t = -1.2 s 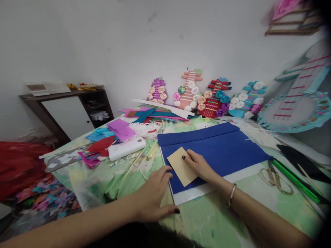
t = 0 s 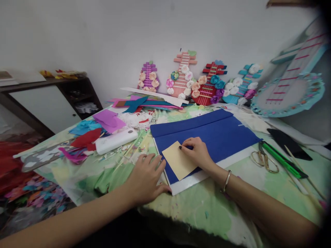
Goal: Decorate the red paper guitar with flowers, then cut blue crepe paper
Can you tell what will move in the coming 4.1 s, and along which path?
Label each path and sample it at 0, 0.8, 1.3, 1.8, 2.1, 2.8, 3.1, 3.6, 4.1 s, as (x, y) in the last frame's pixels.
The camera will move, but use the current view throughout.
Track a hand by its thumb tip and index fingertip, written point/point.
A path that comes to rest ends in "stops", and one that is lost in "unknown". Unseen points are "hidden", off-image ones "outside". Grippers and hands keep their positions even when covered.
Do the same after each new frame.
pale yellow rectangular card: (179, 161) (177, 165) stops
left hand: (172, 189)/(165, 162) (168, 188)/(164, 164) (168, 187)/(165, 165) (168, 187)/(166, 165) (168, 187)/(165, 165) (168, 186)/(164, 165) (168, 186)/(164, 165) (168, 185)/(165, 164) (166, 183)/(169, 165)
right hand: (183, 147)/(180, 150) (182, 152)/(182, 155) (181, 154)/(181, 156) stops

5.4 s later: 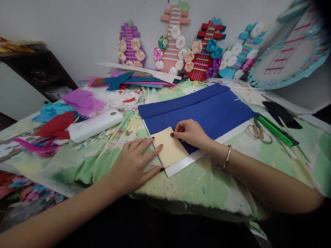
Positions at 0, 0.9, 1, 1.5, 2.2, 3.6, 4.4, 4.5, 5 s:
green and black utility knife: (276, 130) (276, 130) (276, 130) (276, 130) (276, 130) (276, 130) (281, 129) (280, 129) (284, 120)
left hand: (160, 165)/(162, 147) (160, 165)/(162, 147) (160, 164)/(162, 147) (160, 164)/(162, 147) (160, 165)/(162, 147) (175, 158)/(177, 140) (169, 157)/(179, 140) (169, 157)/(179, 140) (173, 158)/(179, 142)
right hand: (173, 134)/(176, 136) (174, 134)/(175, 136) (174, 134)/(175, 136) (174, 134)/(175, 136) (174, 134)/(176, 136) (174, 135)/(175, 135) (273, 125)/(276, 123) (273, 129)/(276, 126) (272, 124)/(261, 124)

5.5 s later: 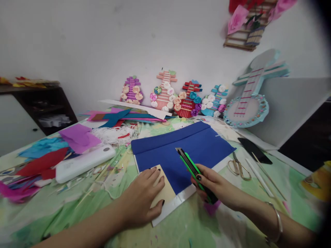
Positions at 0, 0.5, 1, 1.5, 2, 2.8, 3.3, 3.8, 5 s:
green and black utility knife: (197, 176) (184, 163) (183, 151) (185, 162) (183, 169) (183, 170) (183, 173) (183, 174) (183, 177)
left hand: (161, 202)/(166, 181) (164, 203)/(165, 181) (165, 202)/(166, 181) (166, 202)/(165, 181) (167, 198)/(165, 180) (167, 203)/(166, 180) (167, 200)/(166, 180) (167, 202)/(166, 180) (166, 197)/(165, 178)
right hand: (194, 174)/(194, 178) (192, 158)/(179, 151) (175, 149)/(174, 148) (170, 163)/(172, 157) (170, 166)/(165, 162) (171, 167)/(165, 165) (171, 169)/(165, 166) (170, 169)/(165, 166) (170, 170)/(165, 169)

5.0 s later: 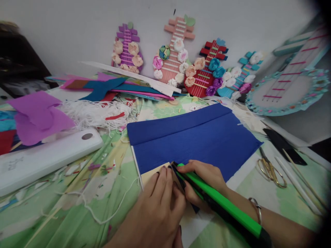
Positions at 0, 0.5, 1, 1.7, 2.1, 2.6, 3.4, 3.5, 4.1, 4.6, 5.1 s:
green and black utility knife: (219, 202) (221, 203) (221, 196) (229, 172) (226, 183) (224, 186) (223, 192) (223, 193) (225, 203) (226, 208) (229, 211)
left hand: (181, 215)/(179, 184) (182, 221)/(179, 185) (181, 224)/(179, 186) (179, 224)/(179, 187) (182, 226)/(180, 188) (179, 225)/(180, 186) (182, 226)/(180, 187) (182, 227)/(180, 187) (183, 230)/(182, 186) (183, 226)/(179, 182) (182, 226)/(179, 182)
right hand: (188, 178)/(181, 176) (190, 181)/(182, 178) (184, 178)/(181, 171) (188, 164)/(185, 152) (181, 171)/(178, 164) (181, 172)/(177, 163) (180, 172)/(176, 166) (180, 174)/(176, 167) (181, 174)/(178, 171) (181, 174)/(178, 171) (182, 176)/(178, 172)

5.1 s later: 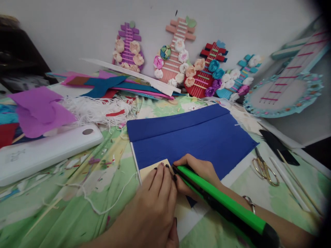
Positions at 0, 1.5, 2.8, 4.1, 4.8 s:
green and black utility knife: (222, 204) (221, 210) (232, 229) outside outside
left hand: (178, 219)/(176, 177) (180, 226)/(176, 179) (177, 224)/(176, 179) (175, 224)/(179, 187) (174, 221)/(180, 189)
right hand: (179, 172)/(176, 168) (181, 180)/(177, 173) (185, 186)/(181, 181) (189, 196)/(186, 191) (191, 203)/(189, 195)

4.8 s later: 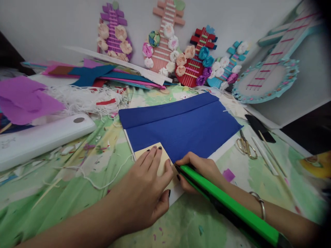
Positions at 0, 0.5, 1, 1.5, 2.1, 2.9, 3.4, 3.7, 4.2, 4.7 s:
green and black utility knife: (228, 205) (227, 202) (227, 204) (227, 207) (233, 212) (237, 213) (232, 213) (235, 211) (232, 211) (235, 210)
right hand: (182, 175)/(179, 168) (182, 174)/(178, 166) (182, 174)/(178, 166) (184, 176)/(179, 169) (186, 179)/(181, 173) (187, 181)/(182, 174) (186, 181)/(179, 171) (187, 180)/(181, 170) (183, 179)/(179, 171) (186, 181)/(180, 171)

